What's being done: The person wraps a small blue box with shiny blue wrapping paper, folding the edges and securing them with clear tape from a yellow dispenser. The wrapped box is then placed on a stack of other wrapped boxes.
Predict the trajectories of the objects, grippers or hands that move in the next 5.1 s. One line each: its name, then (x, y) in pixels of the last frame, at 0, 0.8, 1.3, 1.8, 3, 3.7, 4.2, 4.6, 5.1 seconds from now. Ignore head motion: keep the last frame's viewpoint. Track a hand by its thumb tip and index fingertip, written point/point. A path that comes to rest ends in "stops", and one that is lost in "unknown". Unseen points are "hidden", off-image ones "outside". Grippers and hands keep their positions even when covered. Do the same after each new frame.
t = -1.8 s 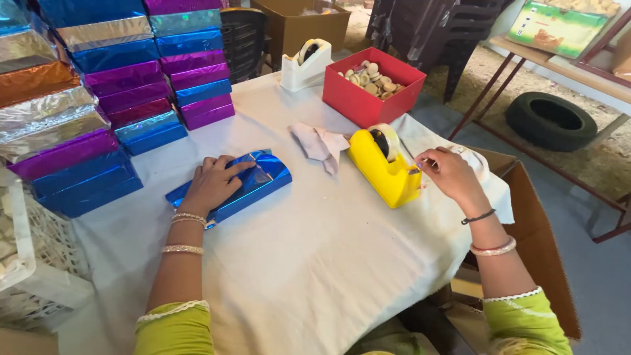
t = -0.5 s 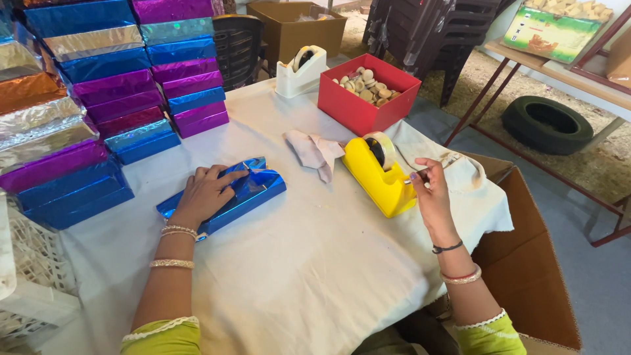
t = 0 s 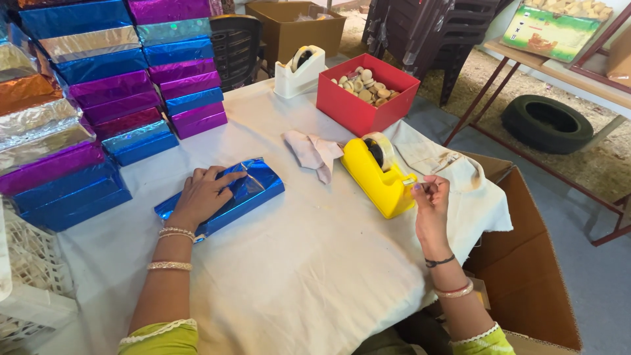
box in shiny blue wrapping paper: (225, 198) (223, 197) (226, 196) (225, 196) (228, 199) (227, 199) (226, 198) (228, 200) (234, 208)
strip of clear tape: (415, 182) (413, 188) (411, 201) (284, 197) (224, 166) (227, 169) (232, 166) hidden hidden
left hand: (227, 193)/(243, 174) (226, 191)/(242, 173) (228, 190)/(244, 173) (226, 190)/(244, 173) (226, 187)/(223, 162) (226, 187)/(223, 165) (224, 188)/(227, 177) (223, 186)/(218, 173) (235, 190)/(216, 185)
right hand: (415, 187)/(425, 179) (413, 190)/(415, 188) (415, 204)/(415, 200) (283, 204)/(286, 198) (231, 175)/(233, 171) (231, 180)/(231, 166) (235, 172)/(235, 157) (242, 160)/(243, 151) (259, 192)/(273, 188)

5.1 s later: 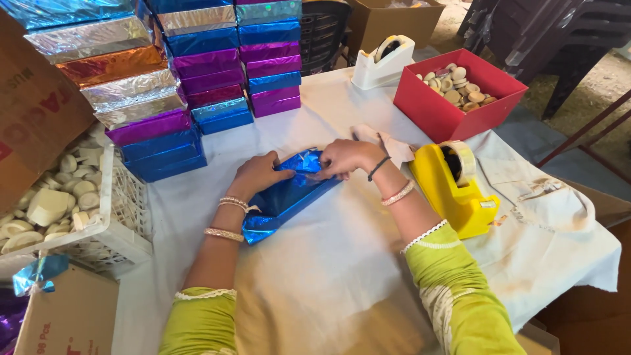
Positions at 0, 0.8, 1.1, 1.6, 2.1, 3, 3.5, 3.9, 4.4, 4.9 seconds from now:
box in shiny blue wrapping paper: (290, 192) (286, 196) (285, 183) (286, 158) (287, 153) (289, 162) stops
left hand: (293, 175)/(277, 167) (289, 174)/(279, 168) (277, 160)/(265, 155) (276, 146)/(263, 136) (283, 145)/(260, 113) (280, 136)/(259, 114) (277, 137)/(272, 112) (278, 140)/(272, 115) (282, 138)/(273, 114) (283, 137)/(274, 113)
right hand: (316, 182)/(330, 180) (307, 162)/(310, 130) (301, 152)/(315, 136) (299, 138)/(317, 113) (298, 136)/(306, 103) (301, 130)/(304, 114) (321, 104)/(328, 96) (328, 96)/(326, 103) (333, 108)/(334, 98) (344, 103)/(337, 92)

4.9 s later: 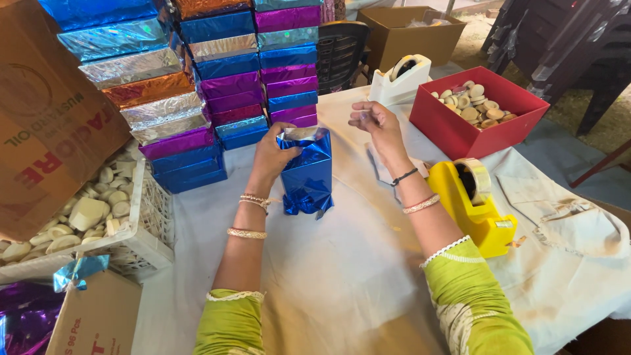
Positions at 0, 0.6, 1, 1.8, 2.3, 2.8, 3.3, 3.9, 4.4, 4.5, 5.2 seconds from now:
left hand: (301, 152)/(293, 129) (301, 151)/(294, 128) (301, 151)/(293, 126) (301, 150)/(292, 126) (303, 143)/(292, 127) (301, 142)/(293, 128) (310, 147)/(296, 127) (298, 138)/(290, 122) (303, 151)/(292, 122) (303, 147)/(292, 123) (299, 141)/(291, 127)
right hand: (360, 119)/(354, 109) (364, 122)/(364, 112) (366, 123)/(362, 112) (322, 142)/(339, 144) (321, 146)/(325, 139) (318, 143)/(320, 137) (314, 137)/(324, 132) (309, 170)/(306, 158) (311, 167)/(307, 147) (311, 165)/(307, 143) (318, 142)/(327, 124)

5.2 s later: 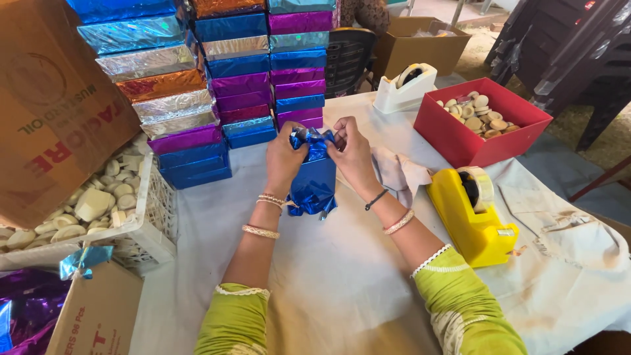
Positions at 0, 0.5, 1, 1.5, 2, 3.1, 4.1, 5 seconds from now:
left hand: (307, 144)/(300, 129) (308, 143)/(302, 124) (308, 143)/(300, 124) (308, 143)/(300, 123) (306, 144)/(309, 129) (306, 143)/(311, 138) (304, 142)/(309, 135) (290, 154)/(280, 153)
right hand: (326, 145)/(337, 128) (328, 144)/(336, 129) (324, 146)/(330, 141) (324, 145)/(327, 136) (325, 145)/(327, 136) (320, 149)/(320, 140) (323, 154)/(315, 150) (317, 167)/(299, 153)

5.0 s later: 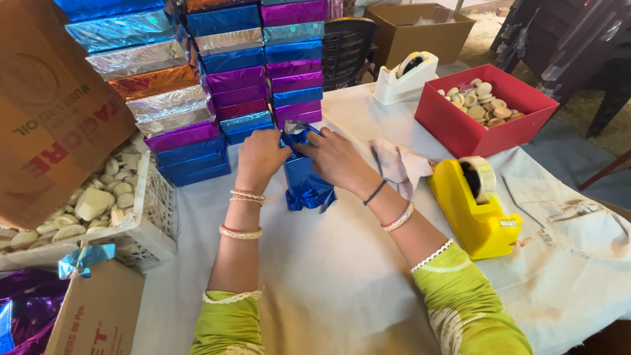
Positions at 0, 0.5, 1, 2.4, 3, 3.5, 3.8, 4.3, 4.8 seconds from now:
left hand: (289, 149)/(279, 149) (286, 144)/(270, 149) (283, 156)/(280, 155) (293, 165)/(299, 161) (290, 156)/(298, 138) (288, 141)/(283, 116) (291, 139)/(288, 123) (294, 139)/(292, 131) (294, 142)/(295, 131)
right hand: (316, 162)/(297, 148) (311, 170)/(293, 154) (311, 174)/(293, 155) (316, 142)/(323, 123) (323, 135)/(318, 118) (314, 147)/(312, 123) (319, 138)/(313, 121) (315, 140)/(311, 126) (316, 143)/(312, 132)

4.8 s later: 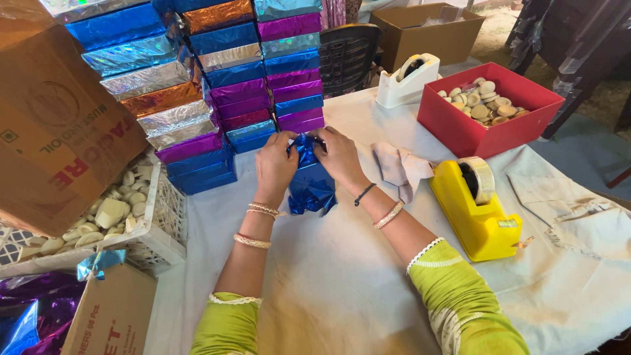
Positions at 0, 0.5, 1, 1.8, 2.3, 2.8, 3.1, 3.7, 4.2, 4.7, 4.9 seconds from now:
left hand: (294, 147)/(295, 136) (293, 145)/(293, 139) (296, 148)/(296, 142) (297, 146)/(294, 144) (301, 146)/(295, 144) (299, 150)/(296, 147) (298, 155)/(296, 152) (295, 165)/(302, 161) (287, 162)/(291, 159) (307, 173)/(310, 149) (305, 173)/(307, 152)
right hand: (316, 147)/(311, 136) (314, 142)/(312, 133) (315, 145)/(313, 140) (319, 147)/(312, 138) (317, 144)/(312, 138) (316, 150)/(312, 140) (317, 153)/(316, 150) (324, 168)/(317, 157) (324, 164)/(318, 155) (323, 159)/(320, 151) (323, 158)/(320, 152)

